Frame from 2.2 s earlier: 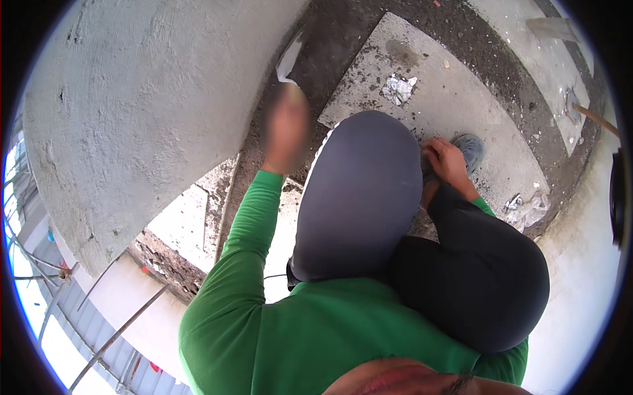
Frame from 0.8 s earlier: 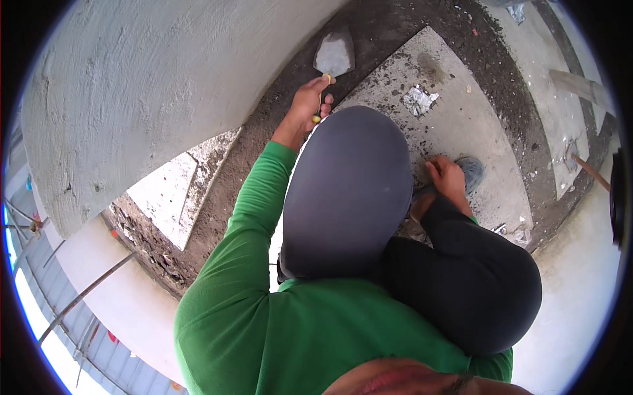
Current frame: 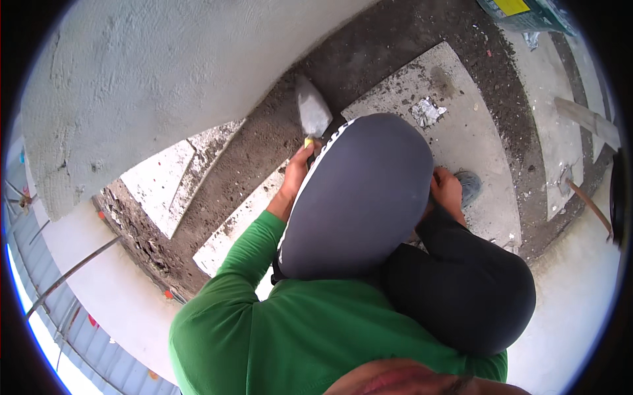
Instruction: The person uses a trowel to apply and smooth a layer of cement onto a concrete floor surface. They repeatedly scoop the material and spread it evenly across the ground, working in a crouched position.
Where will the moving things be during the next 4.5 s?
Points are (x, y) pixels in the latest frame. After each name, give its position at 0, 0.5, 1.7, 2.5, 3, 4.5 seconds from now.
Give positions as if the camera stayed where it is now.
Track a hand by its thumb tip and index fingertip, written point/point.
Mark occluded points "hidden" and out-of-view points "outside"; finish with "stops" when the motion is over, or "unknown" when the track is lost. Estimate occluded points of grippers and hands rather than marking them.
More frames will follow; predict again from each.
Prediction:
metal trowel with yellow handle: (314, 115) (329, 98) (311, 119) (242, 150) (276, 123) (331, 79)
left hand: (316, 134)/(327, 135) (331, 120)/(337, 122) (308, 160)/(305, 161) (238, 170)/(232, 178) (266, 149)/(257, 155) (317, 98)/(305, 102)

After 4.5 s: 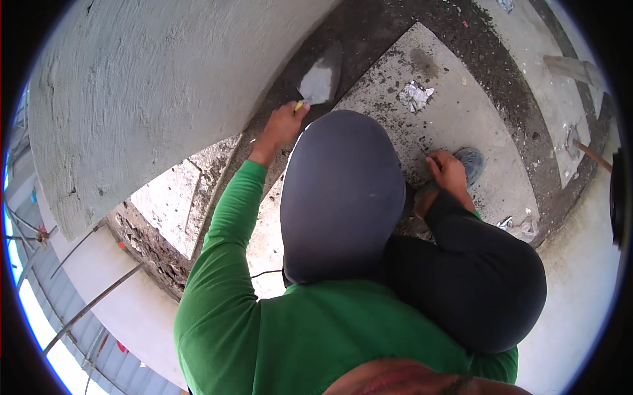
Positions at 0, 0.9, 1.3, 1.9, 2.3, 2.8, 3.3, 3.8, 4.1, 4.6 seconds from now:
metal trowel with yellow handle: (318, 82) (308, 99) (304, 73) (339, 35) (329, 46) (359, 26) outside (365, 25) (318, 86) (358, 55)
left hand: (307, 102)/(297, 108) (295, 115)/(289, 121) (299, 93)/(290, 103) (334, 52)/(323, 63) (337, 74)/(325, 64) (358, 54)/(348, 45) (395, 17)/(389, 21) (393, 49)/(394, 52) (355, 76)/(352, 76) (393, 49)/(390, 48)
right hand: (430, 159)/(433, 158) (428, 159)/(432, 156) (428, 158)/(432, 157) (427, 160)/(431, 158) (429, 165)/(432, 163) (464, 156)/(465, 151) (508, 172)/(517, 174) (522, 186)/(525, 201) (516, 175)/(523, 186) unknown

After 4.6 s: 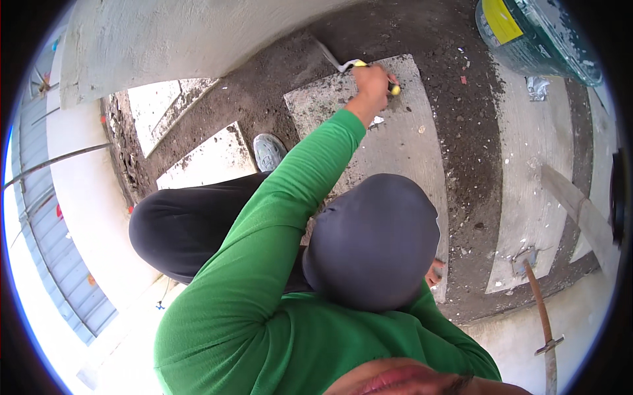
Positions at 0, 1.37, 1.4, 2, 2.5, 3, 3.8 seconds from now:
metal trowel with yellow handle: (334, 59) (451, 4) outside (438, 17) (404, 51) (395, 49) outside
green paint bucket with yellow label: (534, 36) (534, 36) (534, 36) (534, 36) (536, 23) (566, 94) (574, 128)
left hand: (371, 68)/(370, 67) (450, 36)/(445, 33) (455, 34)/(449, 30) (426, 50)/(421, 47) (387, 88)/(382, 70) (385, 86)/(383, 77) (391, 12)/(383, 2)

